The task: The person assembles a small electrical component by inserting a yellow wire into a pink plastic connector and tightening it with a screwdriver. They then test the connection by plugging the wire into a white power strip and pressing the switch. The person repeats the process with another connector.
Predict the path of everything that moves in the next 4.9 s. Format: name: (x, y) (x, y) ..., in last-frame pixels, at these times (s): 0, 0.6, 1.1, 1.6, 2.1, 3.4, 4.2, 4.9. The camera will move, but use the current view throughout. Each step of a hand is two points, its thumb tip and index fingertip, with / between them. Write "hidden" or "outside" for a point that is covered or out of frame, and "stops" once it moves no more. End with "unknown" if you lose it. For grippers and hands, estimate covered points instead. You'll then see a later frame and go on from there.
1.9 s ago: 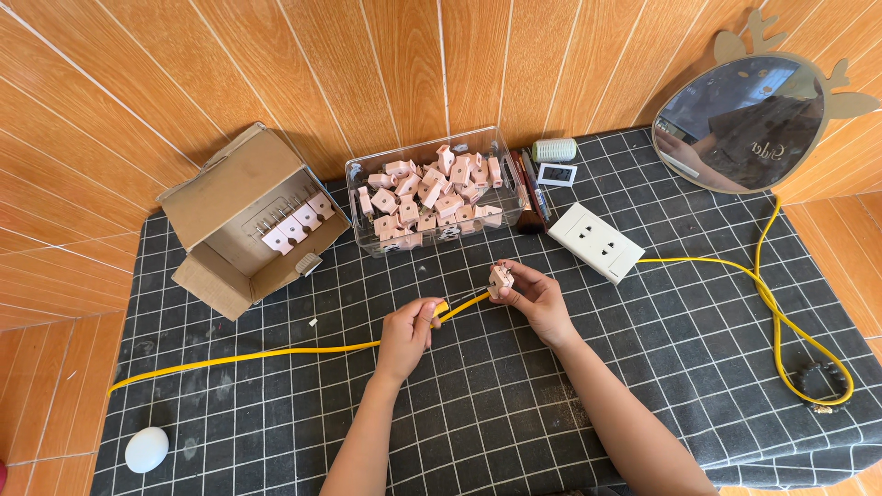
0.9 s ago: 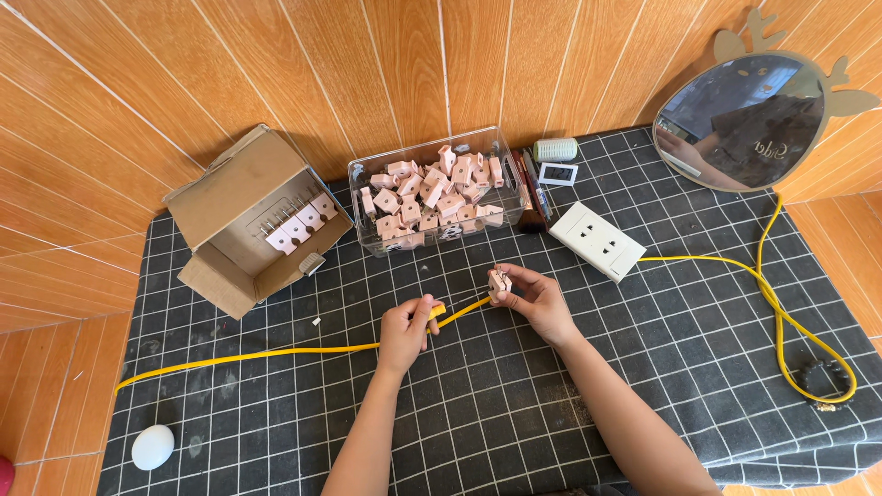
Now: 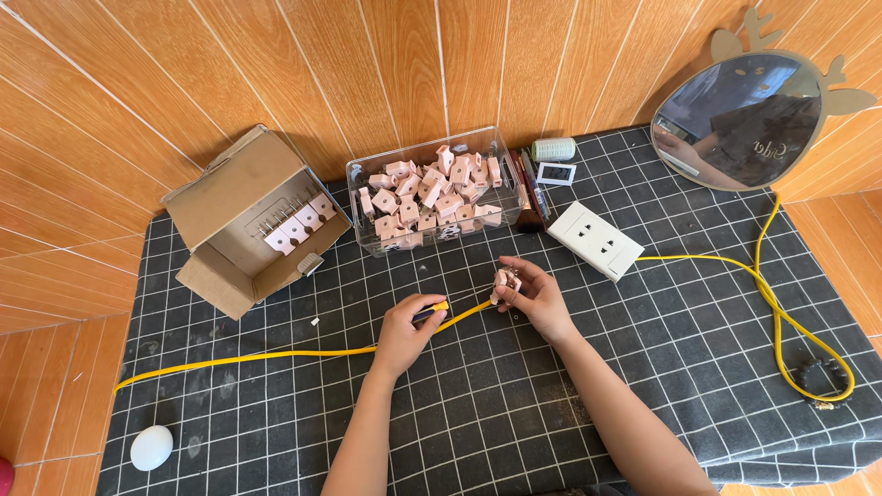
yellow and dark blue screwdriver: (441, 306) (448, 323) (449, 325) (449, 324) (448, 323) (448, 320) (448, 320) (464, 331)
pink plug housing half: (503, 287) (511, 276) (528, 272) (532, 278) (533, 277) (524, 295) (519, 301) (495, 322)
pink plug housing half: (513, 281) (531, 277) (553, 274) (559, 275) (548, 271) hidden (534, 274) (534, 274)
left hand: (442, 311)/(446, 297) (453, 330)/(455, 318) (451, 331)/(456, 318) (451, 330)/(457, 317) (452, 330)/(456, 317) (452, 327)/(455, 316) (453, 326)/(455, 314) (477, 327)/(484, 313)
right hand: (495, 289)/(499, 260) (512, 268)/(514, 270) (530, 263)/(540, 257) (537, 270)/(560, 243) (541, 272)/(537, 249) (511, 310)/(513, 283) (503, 311)/(507, 291) (484, 340)/(474, 319)

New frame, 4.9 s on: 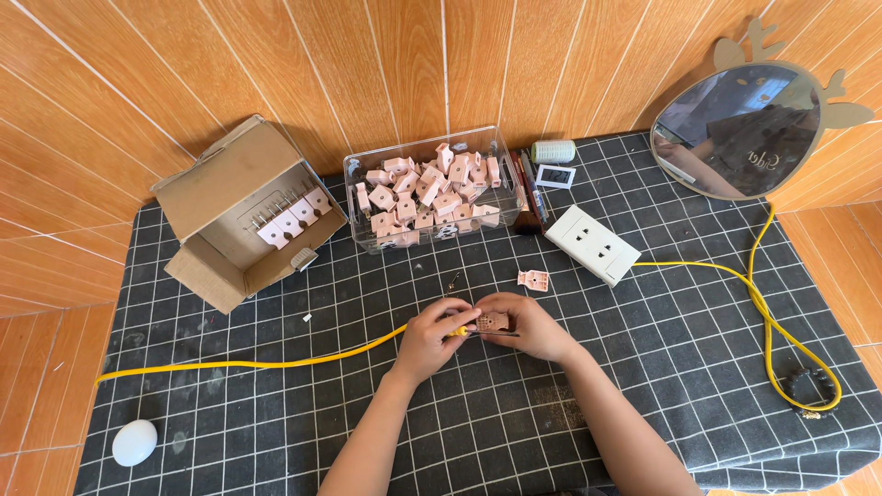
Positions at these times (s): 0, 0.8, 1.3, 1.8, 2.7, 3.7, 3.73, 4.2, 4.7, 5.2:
yellow and dark blue screwdriver: (460, 331) (445, 321) (438, 316) (434, 318) (455, 327) (442, 310) stops
yellow cable with stripped end: (294, 364) (291, 364) (291, 364) (291, 364) (293, 361) (302, 335) (302, 335) (302, 340) stops
pink plug housing half: (492, 322) (516, 293) (541, 267) stops
small metal plug prong: (500, 269) (500, 269) (500, 269) (500, 269) (482, 313) (530, 267) (530, 267) (514, 287) (508, 287) (505, 287)
left hand: (473, 327)/(481, 313) (450, 315)/(459, 305) (438, 319)/(450, 303) (432, 320)/(446, 304) (457, 327)/(471, 317) (444, 315)/(445, 300) (444, 315)/(445, 300) (447, 314)/(451, 297) stops
right hand: (480, 340)/(470, 318) (511, 298)/(501, 280) (536, 276)/(535, 250) (519, 278)/(514, 266) (488, 311)/(483, 299) (532, 267)/(527, 259) (531, 268)/(526, 259) (517, 276)/(511, 271) (513, 280)/(510, 276) (511, 281)/(508, 277)

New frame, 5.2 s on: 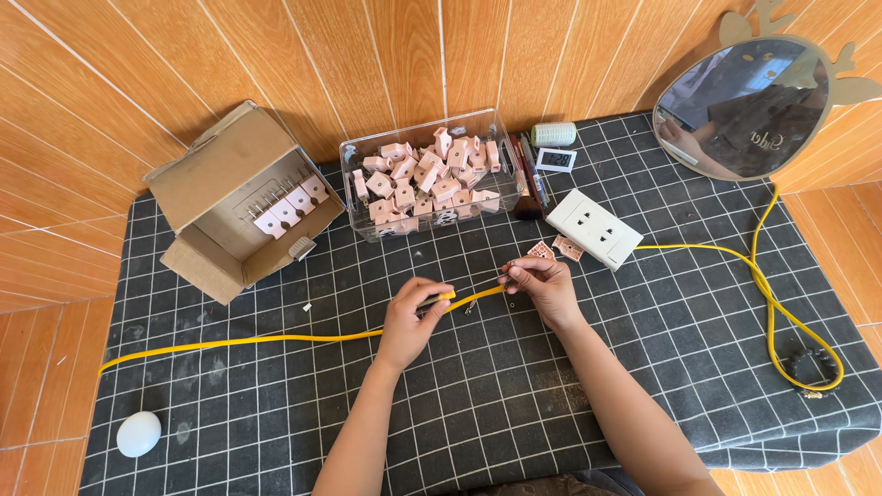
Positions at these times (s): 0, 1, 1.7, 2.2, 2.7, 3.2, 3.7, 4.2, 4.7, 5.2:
yellow and dark blue screwdriver: (446, 295) (447, 302) (444, 304) (444, 300) (435, 296) (426, 299) (462, 331) (423, 317) (413, 296) (414, 297)
small metal plug prong: (506, 274) (507, 274) (507, 278) (529, 250) (515, 263) (504, 272) (483, 307) (451, 313) (432, 288) (435, 286)
left hand: (448, 300)/(453, 285) (453, 310)/(451, 297) (449, 309)/(448, 301) (445, 307)/(445, 297) (438, 301)/(434, 296) (440, 292)/(438, 296) (471, 313)/(482, 305) (437, 316)/(443, 311) (421, 295)/(425, 287) (425, 292)/(428, 288)
right hand: (512, 268)/(508, 264) (512, 264)/(507, 260) (513, 267)/(508, 268) (529, 252)/(526, 253) (520, 258)/(518, 255) (509, 270)/(507, 265) (489, 312)/(485, 303) (513, 269)/(513, 262) (557, 252)/(558, 240) (530, 267)/(546, 250)

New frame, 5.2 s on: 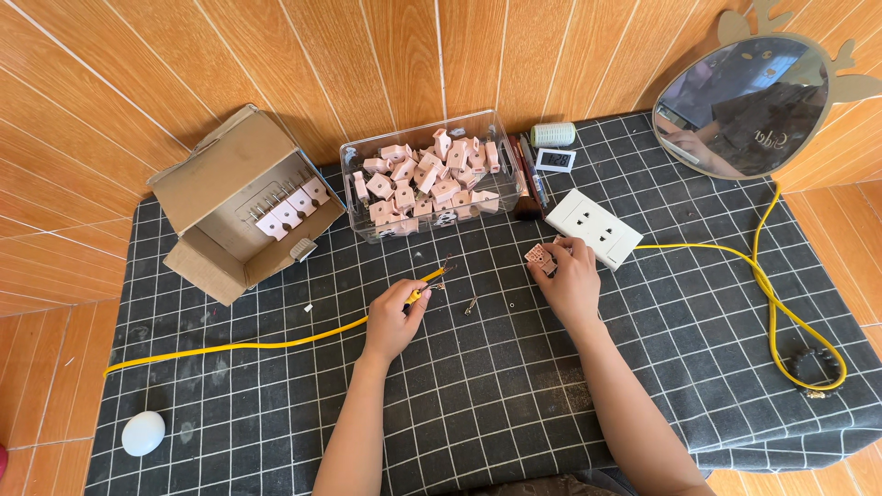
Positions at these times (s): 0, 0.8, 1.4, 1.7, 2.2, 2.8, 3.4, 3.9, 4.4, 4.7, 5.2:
yellow and dark blue screwdriver: (415, 296) (441, 315) (448, 321) (447, 321) (457, 322) (453, 317) (451, 313) (446, 295) (458, 300) stops
pink plug housing half: (540, 258) (508, 281) (493, 304) (493, 306) (490, 315) (488, 315) (488, 306) (520, 266) stops
small metal plug prong: (436, 285) (467, 303) (472, 310) (475, 312) (476, 306) hidden hidden (523, 258) (520, 257) (515, 258) (507, 256)
left hand: (425, 292)/(428, 287) (455, 309)/(461, 303) (461, 315)/(469, 310) (462, 315)/(469, 310) (470, 319)/(477, 315) (467, 315)/(472, 311) (467, 310)/(472, 296) (446, 307)/(444, 298) (456, 306)/(458, 294) stops
right hand: (531, 266)/(546, 250) (501, 282)/(492, 287) (477, 314)/(474, 316) (474, 320)/(477, 325) (470, 329)/(492, 336) (473, 323)/(502, 343) (476, 313)/(486, 333) (516, 264)/(500, 257) (516, 263)/(503, 258) (512, 266)/(501, 261) (510, 271)/(506, 256)

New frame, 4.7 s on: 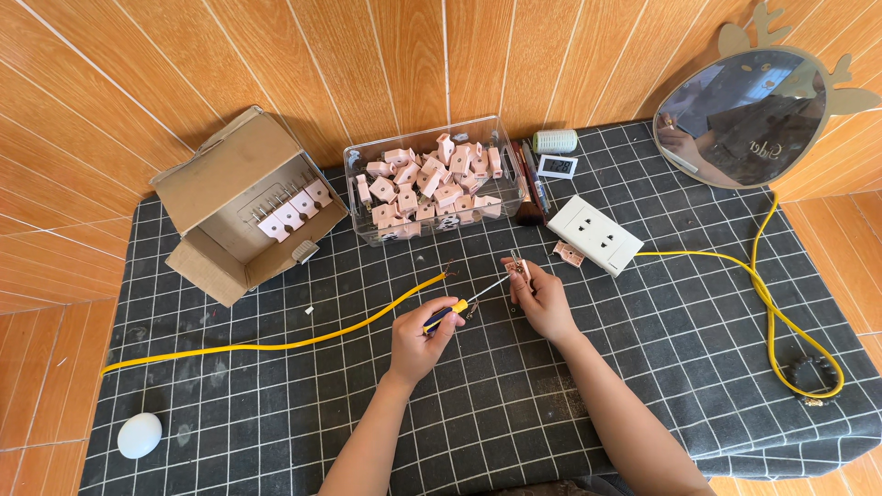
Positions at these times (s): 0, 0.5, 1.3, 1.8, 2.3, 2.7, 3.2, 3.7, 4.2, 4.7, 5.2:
pink plug housing half: (520, 273) (518, 273) (517, 273) (517, 274) (518, 273) (518, 274) (534, 262) (549, 255) (495, 299) stops
small metal plug prong: (517, 263) (509, 261) (507, 261) (508, 260) (508, 259) (508, 260) (528, 248) (551, 240) (486, 282) hidden hidden
small metal plug prong: (471, 311) (471, 311) (471, 311) (471, 311) (471, 311) (471, 311) (471, 311) (464, 306) (457, 300) (463, 299) (475, 308)
right hand: (514, 271)/(503, 266) (511, 276)/(508, 261) (512, 280)/(511, 265) (511, 280)/(511, 265) (513, 279)/(512, 263) (512, 279)/(511, 264) (525, 267)/(523, 263) (545, 251)/(532, 248) (490, 291)/(466, 295) (491, 291)/(470, 296) (493, 298)/(477, 307)

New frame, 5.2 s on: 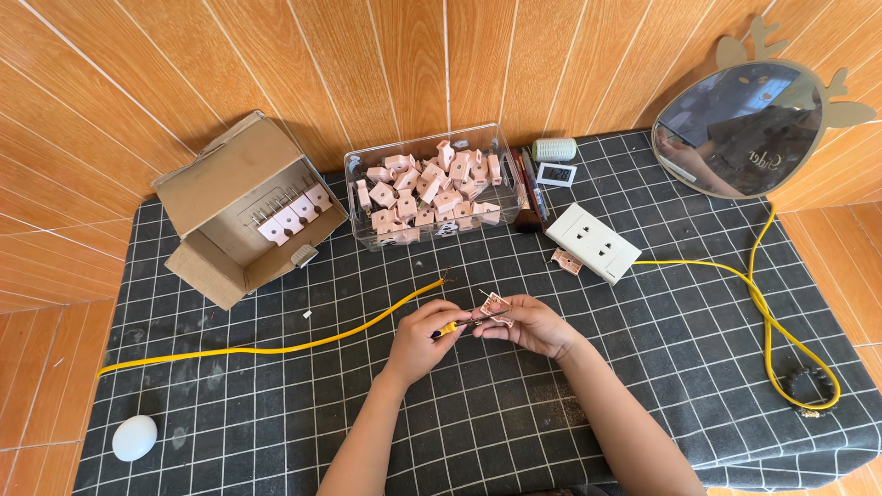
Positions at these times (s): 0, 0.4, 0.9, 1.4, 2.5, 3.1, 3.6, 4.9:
yellow and dark blue screwdriver: (449, 328) (447, 327) (452, 330) (451, 333) (451, 310) (454, 312) (452, 309) (455, 324)
pink plug housing half: (496, 309) (483, 319) (482, 322) (482, 321) (510, 283) (509, 283) (508, 282) (514, 278)
small metal plug prong: (473, 316) (469, 320) (469, 324) (468, 323) (504, 268) (503, 269) (498, 270) (500, 279)
left hand: (462, 326)/(470, 315) (461, 321)/(468, 318) (463, 327)/(471, 322) (460, 324)/(469, 319) (451, 319)/(451, 307) (453, 315)/(453, 310) (451, 311)/(454, 302) (459, 329)/(461, 317)
right hand: (490, 305)/(475, 314) (479, 316)/(481, 336) (478, 310)/(482, 331) (472, 331)/(472, 336) (505, 280)/(503, 275) (502, 284)/(504, 276) (502, 287)/(505, 275) (507, 290)/(512, 280)

